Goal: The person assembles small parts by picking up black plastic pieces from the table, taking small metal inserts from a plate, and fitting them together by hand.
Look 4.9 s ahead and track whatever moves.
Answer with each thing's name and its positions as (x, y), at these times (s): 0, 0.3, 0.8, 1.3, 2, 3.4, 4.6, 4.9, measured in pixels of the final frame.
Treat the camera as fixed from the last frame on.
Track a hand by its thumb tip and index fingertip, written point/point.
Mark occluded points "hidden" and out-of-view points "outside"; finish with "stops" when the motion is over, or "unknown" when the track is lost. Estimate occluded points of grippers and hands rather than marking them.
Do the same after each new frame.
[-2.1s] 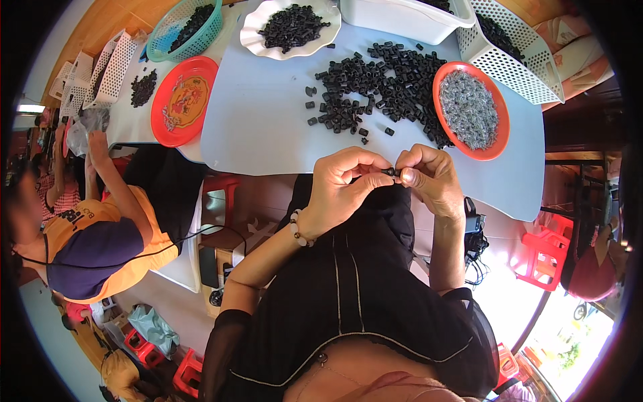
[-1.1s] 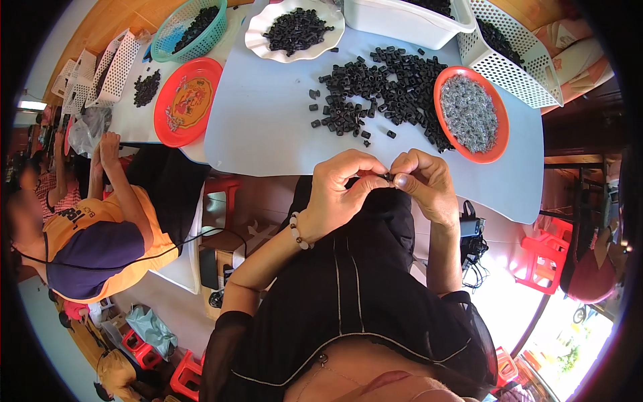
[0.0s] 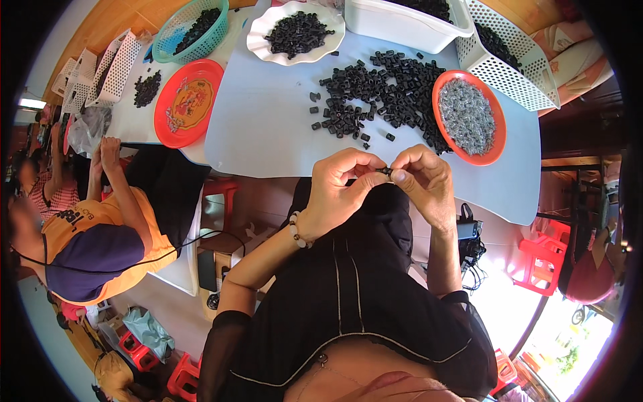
black plastic housing: (385, 171) (386, 174) (386, 173) (390, 177) (390, 179) (392, 178) (490, 61) hidden
right hand: (393, 173)/(394, 167) (392, 183)/(396, 171) (403, 174)/(404, 165) (410, 179)/(406, 179) (403, 176)/(401, 184) (408, 169)/(380, 170) (496, 69)/(492, 60) (489, 51)/(489, 43)

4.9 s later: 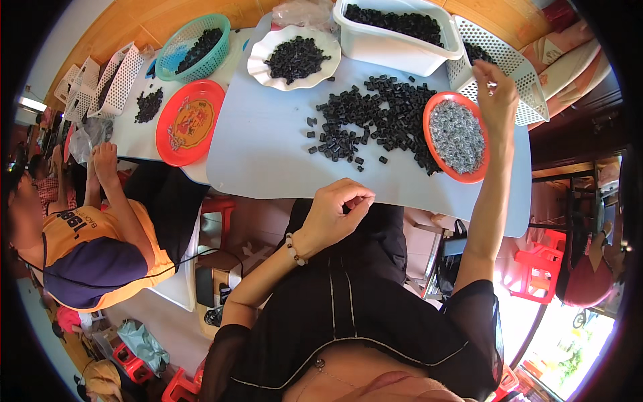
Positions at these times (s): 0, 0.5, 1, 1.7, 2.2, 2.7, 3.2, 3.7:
black plastic housing: (383, 160) (382, 161) (379, 183) hidden hidden (377, 188) hidden hidden
small metal insert: hidden hidden hidden hidden hidden (453, 153) (398, 180) (410, 174)
left hand: (369, 201)/(371, 196) (369, 197)/(369, 192) (377, 188)/(378, 179) (365, 185)/(367, 180) (363, 186)/(366, 181) (377, 193)/(381, 185) (391, 191)/(391, 178) (402, 181)/(404, 190)
right hand: (477, 72)/(477, 64) (389, 164)/(391, 156) (384, 190)/(385, 180) (467, 148)/(471, 141) (463, 134)/(465, 133) (455, 149)/(450, 156) (406, 172)/(403, 181) (415, 173)/(416, 172)

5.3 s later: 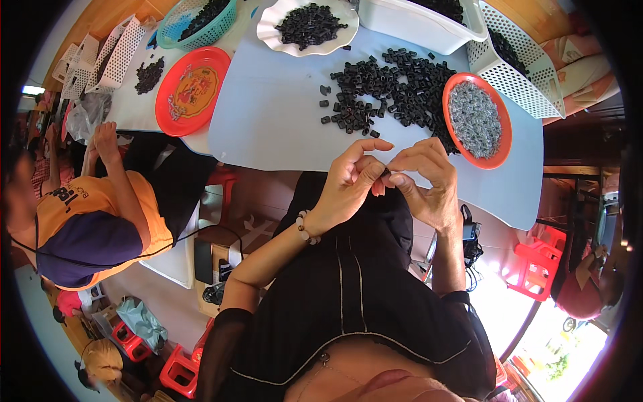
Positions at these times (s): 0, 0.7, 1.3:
black plastic housing: (386, 172) (380, 170) (367, 175)
left hand: (383, 164)/(390, 148) (377, 167)/(378, 148) (364, 179)/(369, 169)
right hand: (391, 176)/(396, 168) (379, 178)/(384, 168) (387, 158)/(390, 148)

